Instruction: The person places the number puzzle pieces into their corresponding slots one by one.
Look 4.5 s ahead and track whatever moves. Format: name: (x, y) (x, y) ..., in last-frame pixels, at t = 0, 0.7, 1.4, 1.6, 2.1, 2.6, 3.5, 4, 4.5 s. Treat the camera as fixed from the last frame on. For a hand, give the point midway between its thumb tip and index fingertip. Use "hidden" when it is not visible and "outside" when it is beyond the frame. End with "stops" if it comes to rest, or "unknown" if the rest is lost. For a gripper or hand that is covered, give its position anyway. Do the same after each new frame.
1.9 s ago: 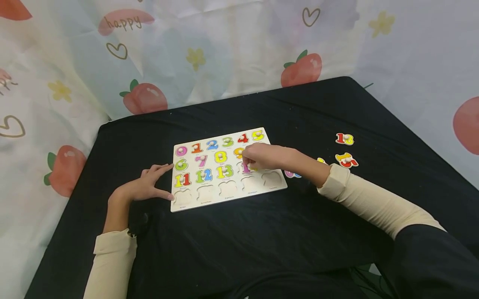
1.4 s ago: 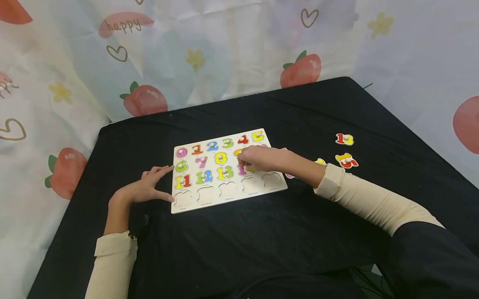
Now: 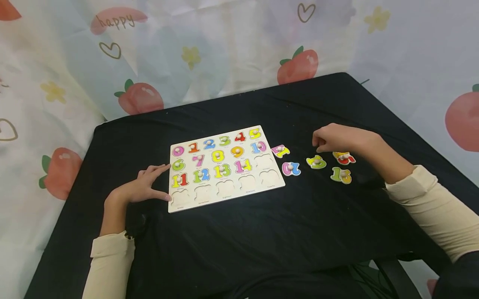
orange and red number 15 puzzle piece: (344, 158) (343, 158) (303, 155) (282, 158) (264, 162) stops
right hand: (324, 151) (352, 159) (312, 154) (293, 158) (275, 164) (271, 165) (308, 160) (345, 174) (340, 171)

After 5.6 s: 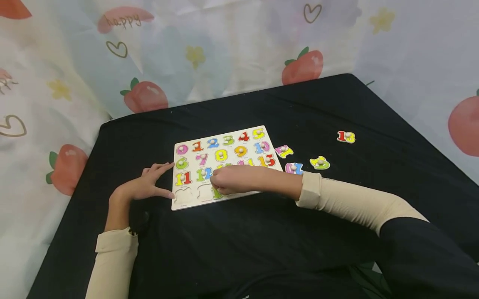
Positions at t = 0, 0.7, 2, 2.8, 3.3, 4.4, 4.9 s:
green and orange number 16 puzzle piece: (219, 193) (184, 198) stops
yellow and pink number 17 puzzle piece: (284, 151) (284, 151) (284, 151) (284, 151) (279, 150) (241, 172) (219, 189)
right hand: (227, 192) (191, 197) (244, 172) (292, 152) (288, 150) (250, 169) (230, 184)

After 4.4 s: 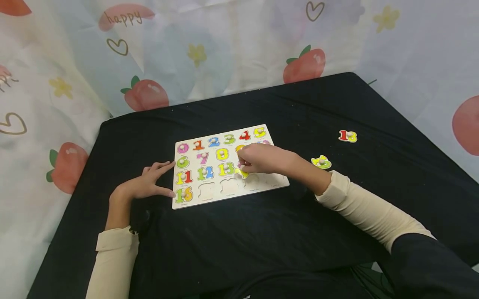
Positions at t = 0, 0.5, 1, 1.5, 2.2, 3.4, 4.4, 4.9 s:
yellow and pink number 17 puzzle piece: (242, 171) (221, 188) (205, 191) stops
red and yellow number 18 puzzle piece: (347, 136) (347, 136) (347, 136) (347, 136) (347, 136) (346, 135) (310, 144) (267, 160)
right hand: (252, 168) (232, 183) (214, 188) (214, 190) (263, 167) (354, 133) (319, 143) (276, 162)

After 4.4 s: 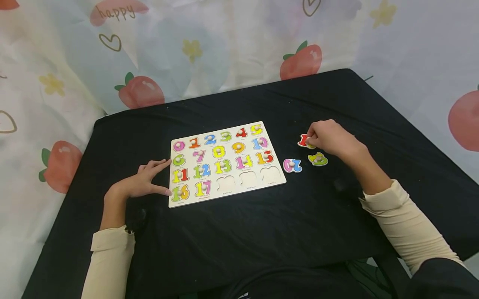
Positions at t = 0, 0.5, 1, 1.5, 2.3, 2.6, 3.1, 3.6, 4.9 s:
red and yellow number 18 puzzle piece: (307, 141) (264, 158) (236, 183) (227, 183) stops
yellow and green number 19 puzzle piece: (317, 159) (317, 159) (317, 159) (317, 159) (317, 159) (317, 159) (317, 160) hidden (247, 179)
right hand: (316, 141) (273, 159) (246, 182) (235, 183) (250, 181) (285, 153) (326, 157) unknown

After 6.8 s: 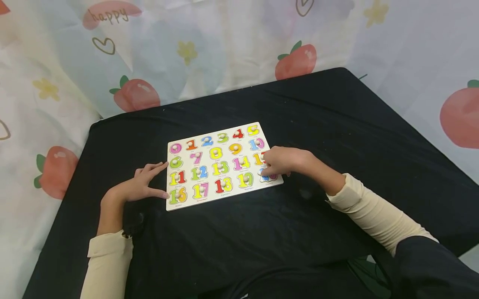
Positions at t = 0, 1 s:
right hand: (275, 175) (289, 147)

